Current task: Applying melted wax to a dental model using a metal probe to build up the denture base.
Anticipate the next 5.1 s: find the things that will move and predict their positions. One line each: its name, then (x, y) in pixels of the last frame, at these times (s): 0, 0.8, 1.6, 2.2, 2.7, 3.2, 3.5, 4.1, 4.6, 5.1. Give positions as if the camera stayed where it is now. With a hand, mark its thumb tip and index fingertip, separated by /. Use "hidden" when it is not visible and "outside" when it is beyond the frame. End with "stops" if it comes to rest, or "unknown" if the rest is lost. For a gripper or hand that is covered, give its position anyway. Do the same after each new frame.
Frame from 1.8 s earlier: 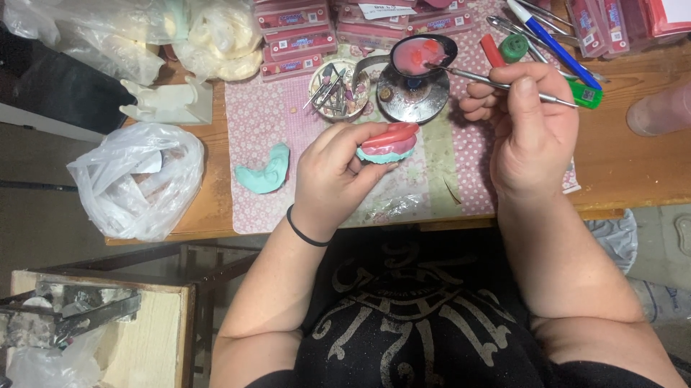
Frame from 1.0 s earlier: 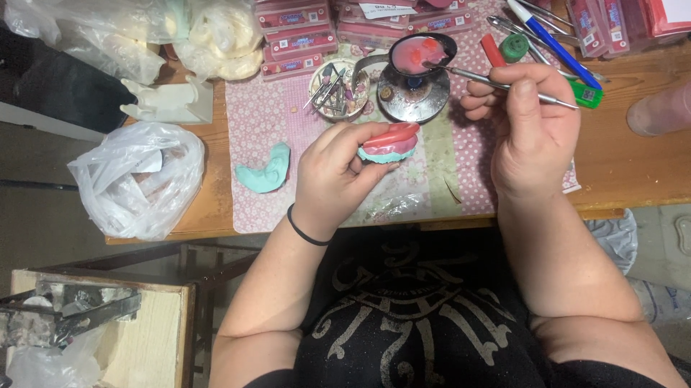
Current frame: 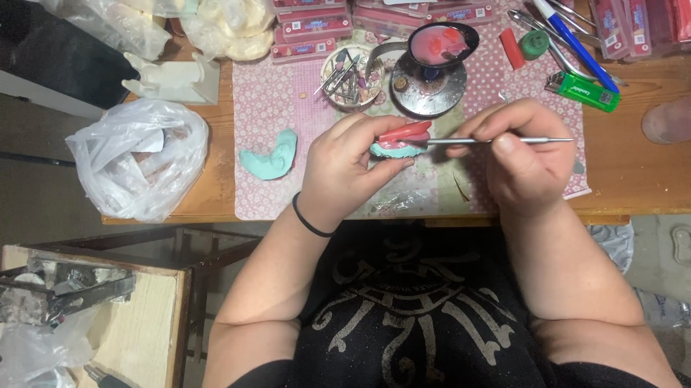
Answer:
metal wax probe: (491, 141) (535, 74) (471, 143) (481, 138) (522, 118) (530, 77) (533, 99) (498, 138) (520, 124) (490, 132)
right hand: (494, 139)/(480, 135) (565, 65)/(539, 64) (484, 142)/(465, 136) (489, 134)/(474, 133) (532, 104)/(512, 108) (553, 67)/(525, 64) (553, 86)/(521, 91) (511, 133)/(494, 130) (538, 112)/(518, 120) (501, 122)/(483, 125)

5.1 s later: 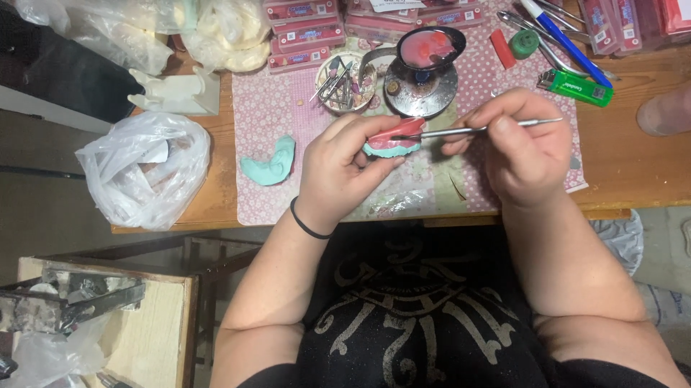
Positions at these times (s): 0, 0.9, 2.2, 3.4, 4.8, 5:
teal dental model with red wax rim: (393, 138) (403, 141) (396, 141) (404, 139) (379, 113) (382, 119)
metal wax probe: (477, 129) (529, 69) (498, 135) (453, 134) (523, 74) (493, 110)
left hand: (401, 156)/(399, 122) (398, 158)/(405, 122) (384, 163)/(394, 124) (412, 194)/(399, 99) (392, 137)/(379, 65) (393, 137)/(388, 75)
right hand: (487, 119)/(471, 122) (554, 57)/(526, 59) (520, 127)/(501, 129) (411, 183)/(427, 174) (537, 68)/(519, 64) (500, 102)/(486, 103)

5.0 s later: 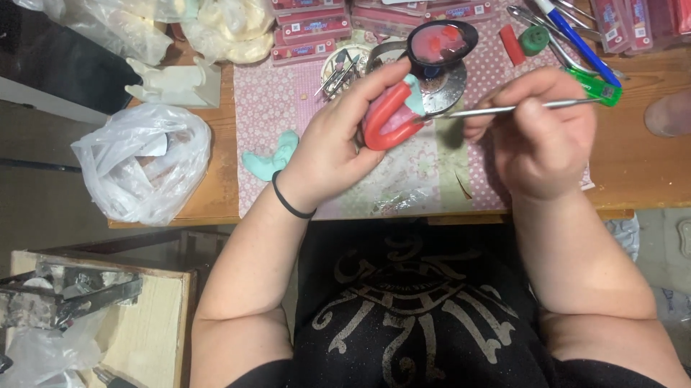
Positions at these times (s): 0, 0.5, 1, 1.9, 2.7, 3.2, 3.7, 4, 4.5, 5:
teal dental model with red wax rim: (394, 114) (402, 127) (389, 116) (397, 130) (388, 116) (388, 115) (394, 125) (394, 126) (385, 115) (388, 102)
metal wax probe: (510, 108) (493, 119) (541, 60) (488, 110) (540, 59) (537, 74) (496, 104) (487, 116) (551, 62) (539, 65)
left hand: (405, 133)/(403, 69) (410, 140)/(422, 87) (392, 133)/(390, 74) (400, 131)/(416, 95) (391, 127)/(395, 78) (387, 120)/(395, 78) (407, 134)/(410, 87) (405, 135)/(408, 87) (398, 137)/(383, 57) (373, 148)/(366, 47)
right hand: (518, 99)/(502, 100) (492, 113)/(486, 114) (551, 48)/(546, 49) (486, 101)/(475, 105) (555, 50)/(537, 48) (549, 63)/(528, 65) (504, 96)/(493, 96) (488, 109)/(479, 108) (574, 54)/(550, 49) (559, 54)/(536, 53)

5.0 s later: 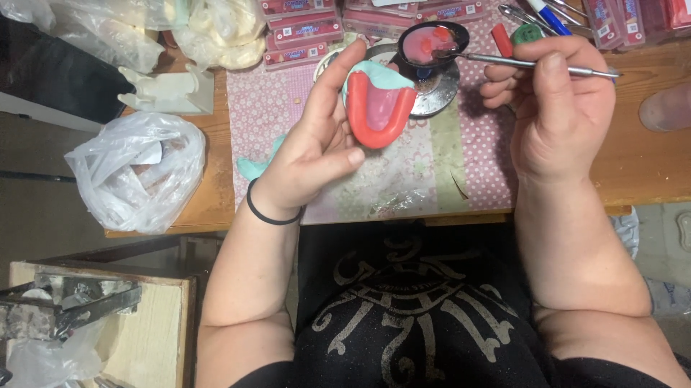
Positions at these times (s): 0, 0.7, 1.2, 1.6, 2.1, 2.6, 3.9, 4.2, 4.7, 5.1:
teal dental model with red wax rim: (379, 106) (382, 116) (379, 114) (371, 114) (374, 122) (374, 125) (379, 122) (379, 122) (375, 113) (377, 115)
metal wax probe: (529, 65) (516, 106) (463, 146) (526, 72) (520, 96) (459, 142) (468, 128) (468, 130) (525, 68) (514, 97)
left hand: (365, 152)/(356, 51) (385, 157)/(380, 72) (387, 157)/(380, 76) (390, 157)/(366, 62) (394, 150)/(377, 80) (382, 135)/(383, 75) (387, 138)/(388, 84) (394, 142)/(389, 84) (391, 133)/(376, 74) (388, 126)/(383, 82)
right hand: (548, 53)/(526, 52) (521, 103)/(499, 96) (466, 154)/(451, 143) (543, 63)/(521, 62) (525, 91)/(503, 87) (457, 149)/(446, 139) (471, 132)/(458, 122) (472, 133)/(460, 121) (538, 58)/(522, 57) (516, 92)/(500, 86)

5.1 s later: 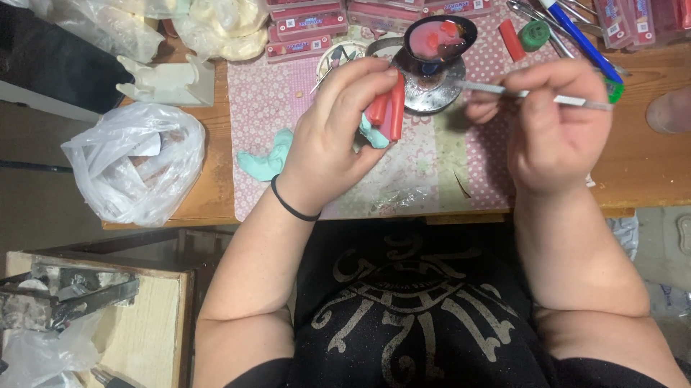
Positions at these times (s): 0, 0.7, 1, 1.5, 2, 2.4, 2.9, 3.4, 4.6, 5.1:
metal wax probe: (525, 95) (489, 131) (535, 68) (513, 107) (469, 135) (497, 137) (527, 68) (469, 134) (528, 75) (464, 143)
left hand: (393, 122)/(391, 76) (383, 125)/(392, 76) (392, 124)/(384, 66) (380, 126)/(388, 68) (364, 127)/(391, 72) (371, 125)/(387, 67) (379, 123)/(384, 65) (358, 131)/(391, 72) (370, 127)/(384, 65) (366, 127)/(385, 66)
right hand: (527, 90)/(511, 83) (491, 132)/(478, 122) (553, 58)/(537, 57) (513, 103)/(500, 97) (468, 143)/(460, 135) (491, 132)/(477, 126) (539, 59)/(527, 57) (470, 139)/(458, 128) (540, 65)/(528, 62) (465, 150)/(456, 142)

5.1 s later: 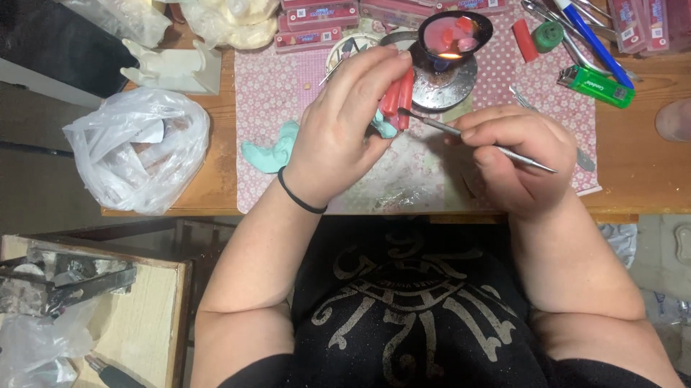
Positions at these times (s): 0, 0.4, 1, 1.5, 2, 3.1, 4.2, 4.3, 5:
teal dental model with red wax rim: (394, 103) (393, 102) (394, 99) (369, 96) (362, 117) (400, 150) (361, 162) (362, 163) (373, 219)
metal wax probe: (477, 141) (480, 138) (566, 82) (586, 84) (529, 88) (560, 133) (527, 129) (528, 130) (570, 201)
round metal alcohol burner: (441, 80) (441, 80) (441, 80) (441, 80) (443, 86) (452, 111) (439, 109) stops
left hand: (376, 122)/(402, 60) (389, 116)/(401, 58) (409, 121)/(397, 55) (399, 131)/(361, 51) (391, 150)/(351, 79) (413, 190)/(409, 111) (376, 194)/(361, 143) (377, 195)/(361, 146) (451, 363)/(450, 203)
right hand: (479, 148)/(469, 140) (482, 144)/(472, 137) (572, 81)/(564, 75) (609, 60)/(595, 68) (543, 58)/(530, 70) (565, 112)/(554, 119) (524, 129)/(514, 125) (524, 129)/(512, 125) (440, 326)/(484, 212)

